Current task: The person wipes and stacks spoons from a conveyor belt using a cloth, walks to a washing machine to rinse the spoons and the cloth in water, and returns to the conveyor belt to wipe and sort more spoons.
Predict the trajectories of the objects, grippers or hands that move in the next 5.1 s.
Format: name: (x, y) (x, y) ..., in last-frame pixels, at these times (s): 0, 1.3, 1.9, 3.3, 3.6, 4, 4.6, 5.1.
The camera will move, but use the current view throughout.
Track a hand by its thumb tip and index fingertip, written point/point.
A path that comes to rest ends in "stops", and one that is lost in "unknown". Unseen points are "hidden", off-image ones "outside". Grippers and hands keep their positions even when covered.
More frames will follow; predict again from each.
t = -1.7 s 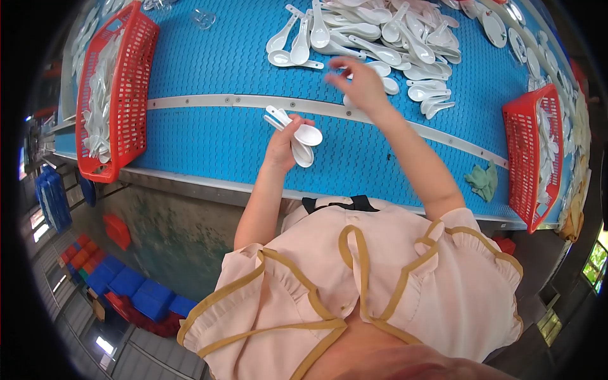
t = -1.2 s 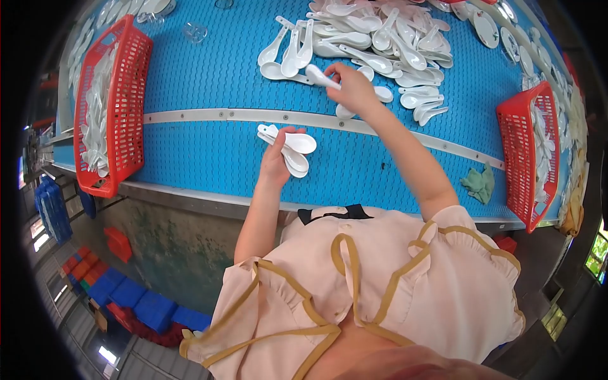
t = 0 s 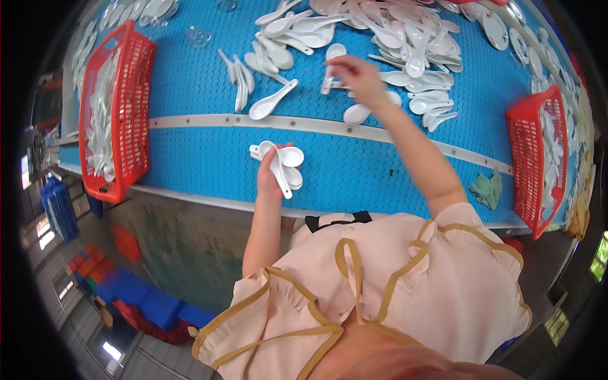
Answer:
pile of white spoons: (366, 33) (344, 44) (329, 59) (312, 62) stops
right hand: (336, 69)/(327, 63) (438, 33)/(449, 31) (294, 109)/(289, 79) (446, 203)/(446, 200) (455, 168)/(454, 150) (434, 101)/(430, 76) (447, 83)/(445, 78) (463, 88)/(466, 79)

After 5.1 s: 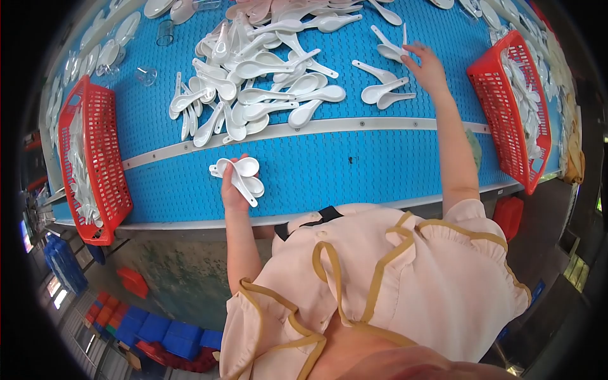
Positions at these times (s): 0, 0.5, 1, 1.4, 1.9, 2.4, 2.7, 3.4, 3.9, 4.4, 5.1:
bunch of white spoons: (241, 177) (241, 176) (241, 176) (242, 176) (241, 176) (244, 181) (278, 186) (246, 185) stops
pile of white spoons: (255, 68) (255, 68) (255, 68) (255, 68) (255, 68) (255, 68) (255, 68) (250, 68) (238, 83) (238, 87) (229, 93)
left hand: (227, 164)/(236, 160) (227, 165)/(236, 160) (227, 164)/(236, 160) (226, 165)/(235, 160) (226, 165)/(234, 161) (233, 166)/(241, 164) (251, 171)/(288, 157) (239, 181)/(246, 171) stops
right hand: (405, 55)/(407, 45) (386, 75)/(387, 73) (437, 76)/(445, 71) (379, 63)/(379, 58) (295, 51)/(301, 46) (306, 73)/(307, 71) (282, 171)/(273, 154) (251, 25)/(260, 8) (291, 111)/(276, 79) (260, 108)/(252, 80) (247, 49)/(248, 40)

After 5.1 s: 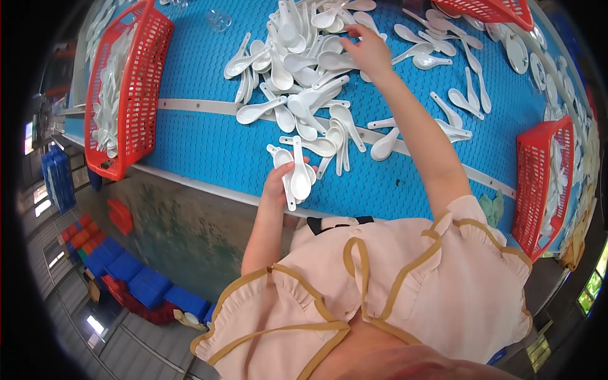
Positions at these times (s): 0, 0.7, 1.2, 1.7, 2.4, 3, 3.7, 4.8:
bunch of white spoons: (295, 173) (322, 193) (270, 200) (269, 202) (258, 211) (258, 207) (260, 206) (280, 227)
pile of white spoons: (302, 74) (302, 74) (302, 74) (302, 74) (302, 74) (302, 74) (302, 76) (295, 94)
left hand: (293, 164)/(298, 153) (312, 181)/(331, 165) (262, 194)/(269, 180) (261, 194)/(272, 182) (247, 204)/(254, 186) (245, 203)/(255, 186) (247, 202)/(255, 185) (271, 220)/(287, 209)
right hand: (345, 39)/(348, 31) (331, 171)/(329, 157) (446, 133)/(461, 125) (397, 140)/(413, 117) (481, 80)/(493, 77) (459, 30)/(469, 24) (297, 62)/(300, 43) (348, 124)/(349, 108)

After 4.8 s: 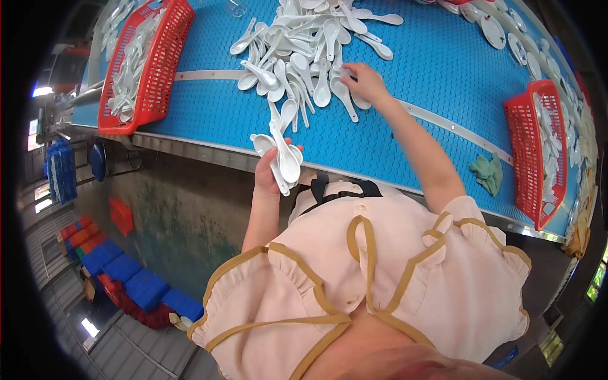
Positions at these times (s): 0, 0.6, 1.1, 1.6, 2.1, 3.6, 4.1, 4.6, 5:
bunch of white spoons: (281, 157) (261, 191) (284, 175) (300, 176) (295, 175) (413, 221) (372, 245) (352, 292) (411, 322)
green cloth: (487, 172) (487, 172) (487, 172) (487, 172) (487, 172) (507, 203) (461, 269) (415, 322) (437, 323)
white ceramic spoon: hidden (349, 49) (348, 110) (338, 145) (332, 163) (435, 215) (400, 250) (376, 303) (420, 329)
left hand: (273, 148)/(289, 140) (251, 184)/(264, 172) (272, 171)/(285, 144) (298, 173)/(307, 135) (288, 167)/(300, 134) (414, 214)/(412, 200) (372, 238)/(381, 226) (356, 294)/(368, 282) (416, 324)/(425, 314)
right hand: (343, 79)/(344, 67) (343, 61)/(353, 56) (360, 127)/(357, 110) (341, 154)/(339, 145) (375, 146)/(372, 149) (514, 205)/(510, 192) (457, 270)/(463, 259) (412, 327)/(409, 315) (449, 327)/(449, 327)

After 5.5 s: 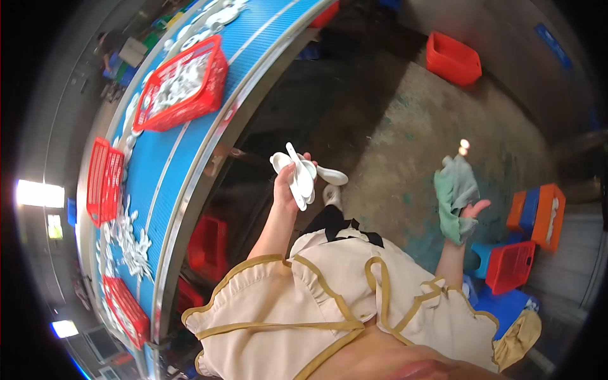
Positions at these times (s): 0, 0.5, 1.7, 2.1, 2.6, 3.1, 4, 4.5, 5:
bunch of white spoons: (297, 175) (391, 61) (534, 75) (566, 99) (580, 126) (596, 166) (602, 195) hidden hidden
green cloth: (456, 197) (477, 148) (596, 124) (599, 131) hidden hidden hidden hidden hidden
white ceramic spoon: (330, 175) (410, 74) (540, 88) (569, 110) (582, 137) (596, 171) (601, 201) hidden hidden
left hand: (293, 165)/(299, 156) (391, 51)/(395, 52) (536, 72)/(537, 75) (568, 98)/(567, 100) (581, 125)/(581, 128) (598, 166)/(596, 171) (603, 194)/(602, 196) unknown
right hand: (483, 191)/(463, 171) (485, 162)/(479, 165) (597, 137)/(597, 137) (599, 144)/(598, 144) unknown

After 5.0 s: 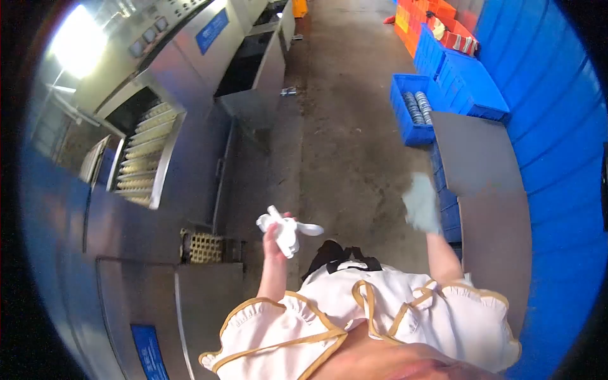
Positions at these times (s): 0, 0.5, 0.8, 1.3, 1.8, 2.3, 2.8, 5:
bunch of white spoons: (281, 231) (294, 82) (320, 43) (303, 32) outside outside outside outside
green cloth: (422, 202) (407, 132) (392, 69) (369, 10) (371, 7) (373, 6) outside outside
white ceramic spoon: (309, 229) (313, 84) (336, 45) (314, 32) outside outside outside outside
left hand: (274, 224)/(285, 215) (291, 75)/(296, 76) (317, 38)/(322, 39) (299, 29)/(302, 29) outside outside outside outside
right hand: (417, 194)/(413, 192) (413, 113)/(407, 119) (410, 100)/(406, 107) (366, 6)/(363, 5) (384, 25)/(383, 27) (373, 4)/(372, 5) outside outside

